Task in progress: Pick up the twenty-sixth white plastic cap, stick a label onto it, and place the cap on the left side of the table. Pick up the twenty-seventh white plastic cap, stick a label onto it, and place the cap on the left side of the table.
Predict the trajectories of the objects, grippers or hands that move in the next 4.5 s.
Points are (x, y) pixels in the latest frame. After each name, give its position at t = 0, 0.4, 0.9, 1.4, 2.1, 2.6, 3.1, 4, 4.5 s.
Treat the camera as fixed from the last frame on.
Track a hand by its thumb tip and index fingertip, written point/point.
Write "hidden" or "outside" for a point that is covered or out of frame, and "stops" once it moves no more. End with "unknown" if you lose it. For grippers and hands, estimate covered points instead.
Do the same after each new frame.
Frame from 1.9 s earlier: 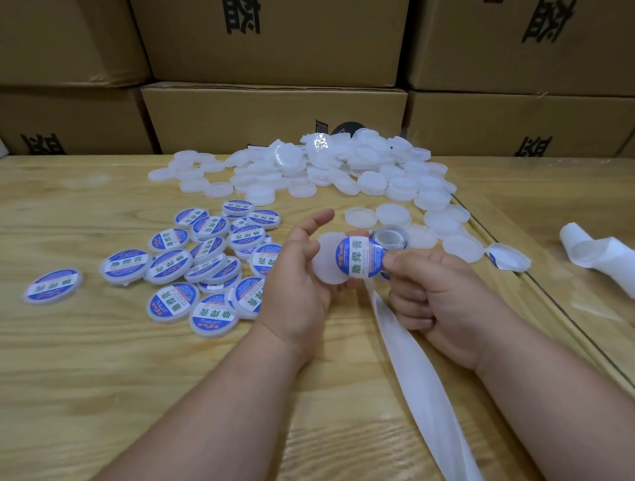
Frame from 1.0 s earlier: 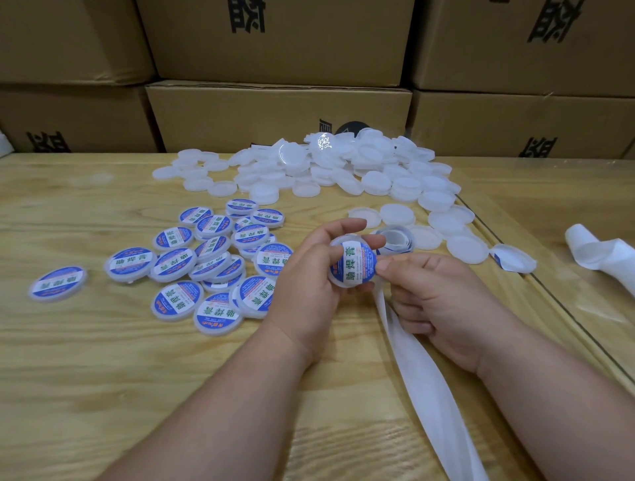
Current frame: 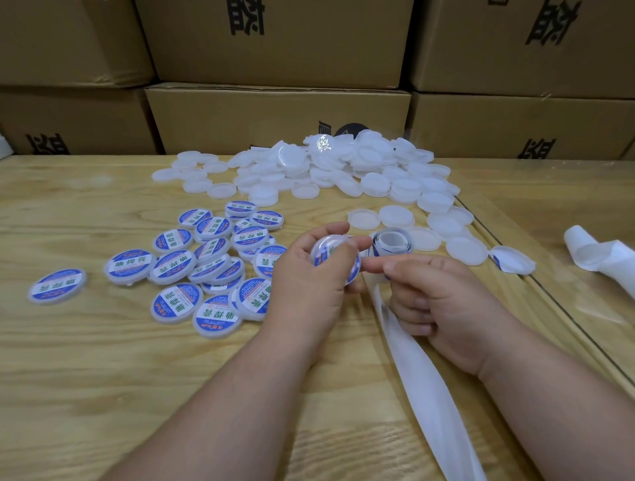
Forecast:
white plastic cap: (335, 259) (312, 245) (289, 266) (266, 287) stops
white plastic cap: hidden (349, 247) (349, 247) (343, 244) (346, 256) (348, 264) (349, 263) (345, 262) (316, 253)
left hand: (351, 245)/(351, 229) (330, 230)/(303, 208) (267, 218)/(210, 212) (360, 277)/(368, 234) (363, 279)/(357, 244) (353, 263)/(366, 241) (386, 262)/(377, 250) (362, 258)/(371, 248) (332, 257)/(341, 237)
right hand: (383, 266)/(357, 265) (412, 259)/(396, 261) (376, 271)/(366, 264) (378, 269)/(387, 293) (373, 272)/(388, 292) (387, 290)/(381, 286) (386, 285)/(368, 276) (392, 283)/(380, 270) (405, 269)/(399, 254)

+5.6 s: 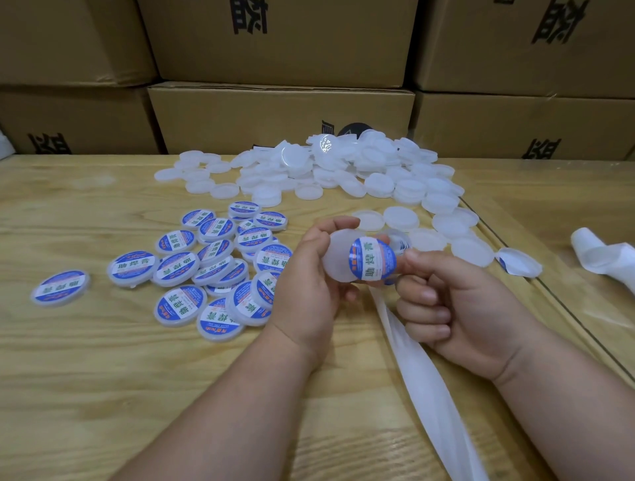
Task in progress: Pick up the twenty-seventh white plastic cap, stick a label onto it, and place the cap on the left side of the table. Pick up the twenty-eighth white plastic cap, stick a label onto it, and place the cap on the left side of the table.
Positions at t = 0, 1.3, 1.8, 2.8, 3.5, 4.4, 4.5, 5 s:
white plastic cap: (344, 256) (355, 260) (350, 259) (296, 238) hidden hidden hidden (312, 260)
white plastic cap: (472, 251) (472, 251) (472, 251) (467, 254) hidden (353, 235) (338, 230) (367, 251)
left hand: (324, 235)/(357, 227) (351, 248)/(365, 232) (351, 272)/(364, 231) (313, 253)/(270, 204) (305, 231)/(316, 233) (348, 228)/(350, 226) (332, 222)/(337, 225) (362, 235)/(379, 243)
right hand: (404, 256)/(403, 271) (407, 254)/(372, 270) (407, 256)/(368, 271) (453, 263)/(448, 245) (440, 243)/(434, 247) (412, 248)/(399, 241) (416, 248)/(402, 240) (381, 267)/(379, 280)

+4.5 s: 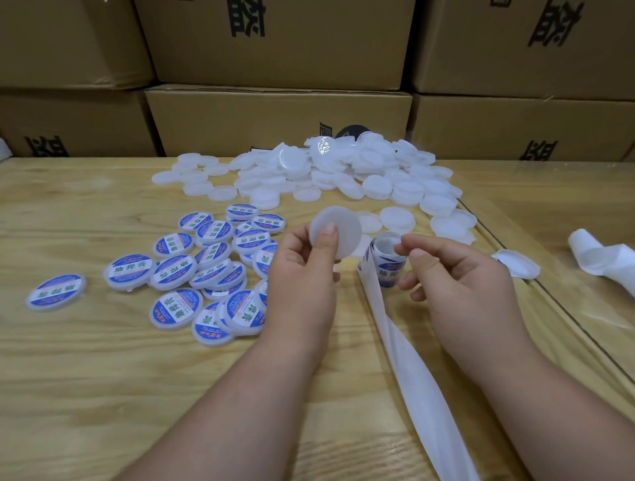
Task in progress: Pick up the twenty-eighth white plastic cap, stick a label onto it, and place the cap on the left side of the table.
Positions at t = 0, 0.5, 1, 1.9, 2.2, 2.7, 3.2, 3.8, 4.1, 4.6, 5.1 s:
white plastic cap: (335, 232) (365, 253) (329, 251) (360, 274) (361, 274) (351, 268) (323, 259) (340, 272) (333, 254) (344, 261) (347, 262)
roll of labels with backing strip: (388, 260) (398, 249) (407, 252) (412, 250) (412, 250) (413, 247) (404, 248) (397, 255) stops
left hand: (329, 224)/(335, 227) (360, 237)/(377, 245) (341, 249)/(344, 256) (385, 270)/(388, 259) (396, 267)/(391, 261) (367, 264)/(379, 255) (339, 259)/(354, 240) (334, 251)/(347, 237) (315, 226)/(341, 224) (335, 246)/(352, 231) (343, 258)/(356, 235)
right hand: (414, 251)/(400, 243) (379, 269)/(378, 282) (391, 277)/(383, 281) (387, 286)/(382, 287) (385, 281)/(382, 280) (397, 286)/(383, 281) (406, 279)/(402, 257) (399, 256)/(401, 256) (415, 247)/(416, 264) (415, 254)/(369, 267) (414, 253)/(360, 271)

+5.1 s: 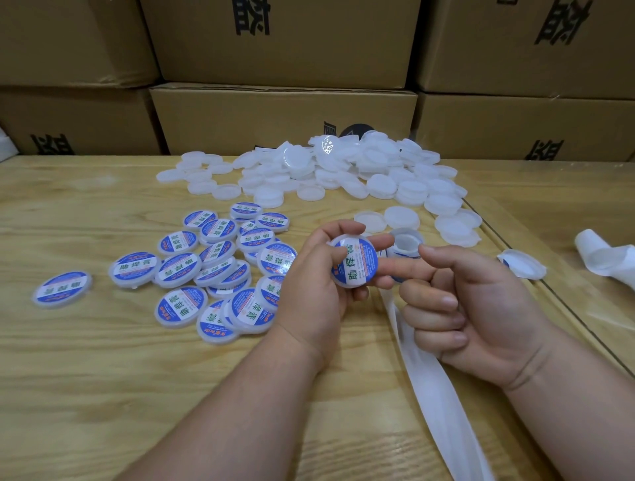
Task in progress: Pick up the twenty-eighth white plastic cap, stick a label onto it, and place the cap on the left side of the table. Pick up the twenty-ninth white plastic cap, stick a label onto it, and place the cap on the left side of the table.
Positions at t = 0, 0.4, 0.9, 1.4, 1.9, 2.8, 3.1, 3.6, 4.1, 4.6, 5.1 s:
white plastic cap: (352, 261) (348, 259) (328, 254) (305, 241) (297, 256) (281, 284) stops
white plastic cap: (362, 243) (362, 243) (362, 243) (362, 243) (362, 243) (362, 243) (368, 241) (359, 241) (365, 255) (373, 272) (373, 272)
roll of labels with backing strip: (404, 251) (404, 251) (404, 251) (404, 251) (404, 251) (404, 251) (414, 253) (420, 253) (427, 251) (430, 246) (429, 245)
left hand: (348, 257)/(362, 234) (356, 268)/(360, 231) (342, 225)/(338, 222) (324, 252)/(286, 209) (290, 223)/(229, 205) (349, 267)/(364, 224) (364, 235)/(363, 208) (363, 248)/(361, 209) (383, 276)/(400, 232) (381, 273)/(405, 247) (407, 265)/(408, 256)
right hand: (420, 253)/(365, 271) (421, 251)/(363, 269) (444, 240)/(381, 238) (442, 240)/(405, 233) (439, 244)/(419, 239) (404, 255)/(419, 282) (411, 255)/(423, 292) (403, 257)/(412, 285) (403, 263)/(400, 292) (402, 282)/(384, 265) (403, 278)/(394, 278)

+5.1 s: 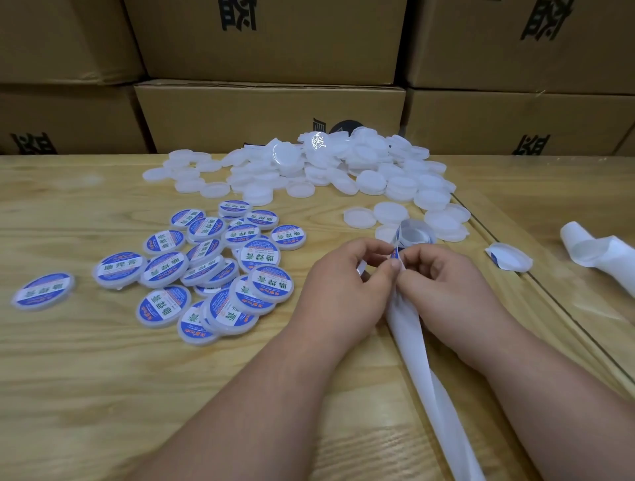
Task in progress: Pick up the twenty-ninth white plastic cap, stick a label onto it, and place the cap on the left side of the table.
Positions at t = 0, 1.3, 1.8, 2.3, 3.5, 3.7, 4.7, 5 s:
white plastic cap: (361, 267) (321, 248) (335, 248) (349, 248) (349, 249) (346, 248) (328, 241) (329, 239)
roll of labels with backing strip: (414, 238) (400, 236) (393, 241) stops
left hand: (396, 259)/(396, 250) (338, 246)/(359, 228) (345, 249)/(370, 234) (331, 217)/(355, 217) (347, 261)/(358, 223) (358, 257)/(357, 220) (344, 217)/(333, 211) (332, 215)/(326, 207)
right hand: (391, 273)/(383, 273) (404, 266)/(398, 250) (392, 253)/(392, 252) (414, 239)/(429, 256) (408, 241)/(368, 252) (410, 241)/(363, 252) (436, 225)/(373, 232) (433, 227)/(378, 232)

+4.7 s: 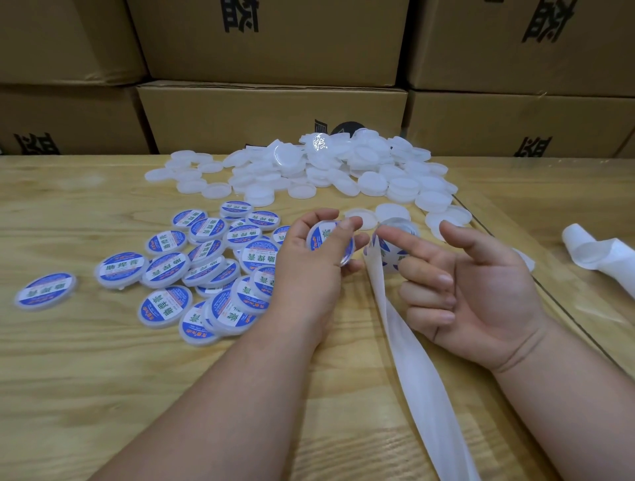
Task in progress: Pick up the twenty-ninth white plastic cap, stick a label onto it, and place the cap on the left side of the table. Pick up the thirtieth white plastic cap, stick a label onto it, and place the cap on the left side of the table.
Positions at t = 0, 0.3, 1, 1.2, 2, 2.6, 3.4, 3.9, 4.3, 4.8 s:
white plastic cap: (329, 242) (330, 240) (288, 231) (284, 233) (254, 252) stops
white plastic cap: (361, 218) (361, 218) (361, 218) (361, 218) (361, 218) (361, 218) (342, 239) (331, 251) (346, 256) (369, 265)
roll of labels with backing strip: (396, 243) (396, 243) (396, 243) (396, 243) (396, 243) (396, 243) (436, 239) (445, 243) (446, 257) (444, 248)
white plastic cap: (392, 212) (392, 212) (392, 212) (392, 212) (392, 212) (392, 212) (389, 216) (374, 240) (389, 249) (389, 249)
left hand: (345, 218)/(334, 212) (333, 217)/(328, 208) (310, 243)/(257, 200) (296, 225)/(240, 201) (300, 229)/(305, 198) (356, 254)/(376, 219) (399, 240)/(406, 231) (396, 273)/(403, 246) (378, 294)/(373, 276) (380, 257)/(386, 236)
right hand: (437, 227)/(374, 233) (434, 228)/(379, 233) (444, 228)/(412, 228) (440, 229)/(409, 230) (442, 231)/(410, 231) (417, 255)/(412, 260) (421, 255)/(416, 262) (409, 269)/(415, 285) (425, 294)/(448, 305) (410, 280)/(402, 285)

